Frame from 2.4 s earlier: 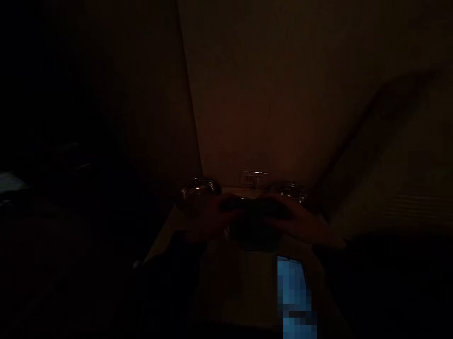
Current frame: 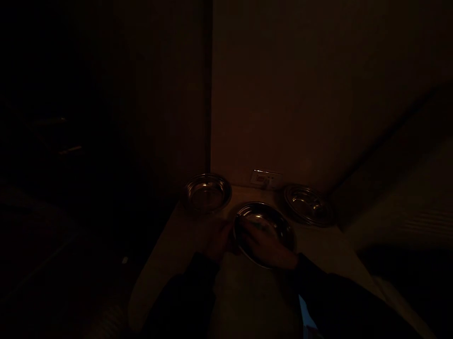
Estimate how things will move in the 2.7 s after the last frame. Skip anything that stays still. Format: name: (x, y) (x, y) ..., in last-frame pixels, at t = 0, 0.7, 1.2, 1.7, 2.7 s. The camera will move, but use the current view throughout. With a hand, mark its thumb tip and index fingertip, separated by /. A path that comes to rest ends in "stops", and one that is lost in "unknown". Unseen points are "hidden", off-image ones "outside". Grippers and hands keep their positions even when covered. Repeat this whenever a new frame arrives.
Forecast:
round steel plate: (263, 234) (264, 235) (261, 217) stops
left hand: (237, 218)/(240, 227) (234, 219)/(238, 226) (239, 214)/(242, 211) (242, 216)/(242, 214) (237, 216)/(239, 217)
right hand: (244, 233)/(235, 221) (248, 219)/(238, 224) (241, 226)/(234, 224) (245, 231)/(239, 230) (240, 230)/(234, 228)

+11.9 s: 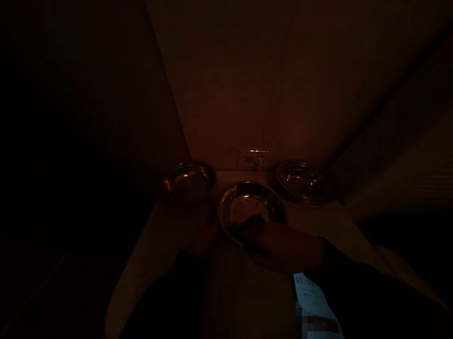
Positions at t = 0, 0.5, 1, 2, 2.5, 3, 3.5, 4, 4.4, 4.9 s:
dark cleaning cloth: (250, 232) (248, 230) (251, 230) (228, 220) (239, 200) (240, 201) (241, 222) (248, 213) (252, 207) (260, 211)
left hand: (221, 210)/(225, 201) (226, 219)/(230, 209) (219, 207)/(224, 201) unknown
right hand: (253, 256)/(235, 241) (246, 257)/(230, 237) (256, 255)/(236, 240) (226, 230)/(214, 222) (235, 194)/(228, 193) (242, 205)/(237, 201) (239, 223)/(227, 220) unknown

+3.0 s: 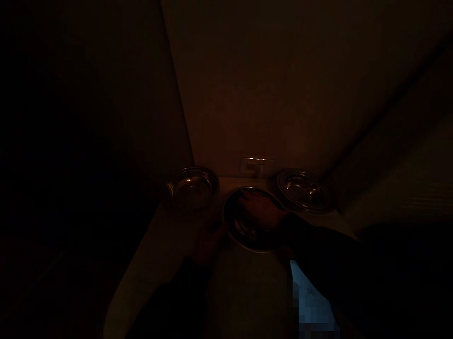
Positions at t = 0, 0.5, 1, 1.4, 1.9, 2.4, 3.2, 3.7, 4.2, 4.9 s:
dark cleaning cloth: (242, 207) (242, 228) (249, 219) (253, 214) (260, 217) (247, 216) (276, 211) (254, 202) (231, 234) (240, 209)
right hand: (243, 211)/(239, 207) (240, 229)/(229, 225) unknown

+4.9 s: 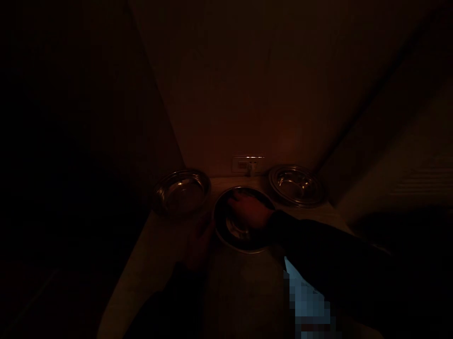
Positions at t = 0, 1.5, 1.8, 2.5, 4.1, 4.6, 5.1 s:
dark cleaning cloth: (233, 209) (244, 269) stops
round steel plate: (245, 219) (244, 211) (244, 211) (251, 205) (247, 200) (255, 196) (255, 196)
left hand: (215, 217)/(215, 210) (217, 218)/(217, 211) (225, 219)/(220, 207) (226, 212)/(219, 207) (223, 207)/(220, 205) (262, 176)/(261, 176) (281, 170)/(277, 171)
right hand: (235, 213)/(229, 209) (266, 247)/(254, 239) (279, 203)/(271, 201) (285, 205)/(278, 204) (279, 203)/(271, 193) (348, 186)/(336, 193) (327, 184)/(324, 192)

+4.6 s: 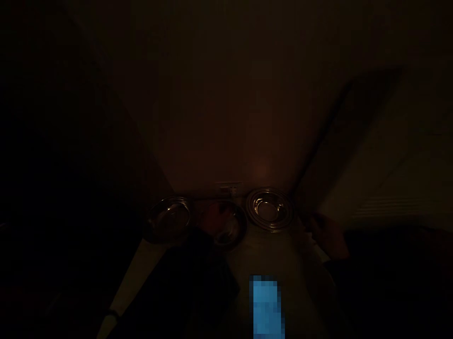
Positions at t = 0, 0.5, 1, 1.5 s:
stack of steel plates: (269, 210) (270, 210) (272, 203) (244, 207)
left hand: (230, 207)/(232, 206) (254, 197)/(252, 197) (247, 194)/(247, 194) (217, 199)/(217, 198)
right hand: (306, 214)/(301, 218) (295, 209)/(294, 215) (301, 202)/(296, 207) (272, 202)/(267, 206)

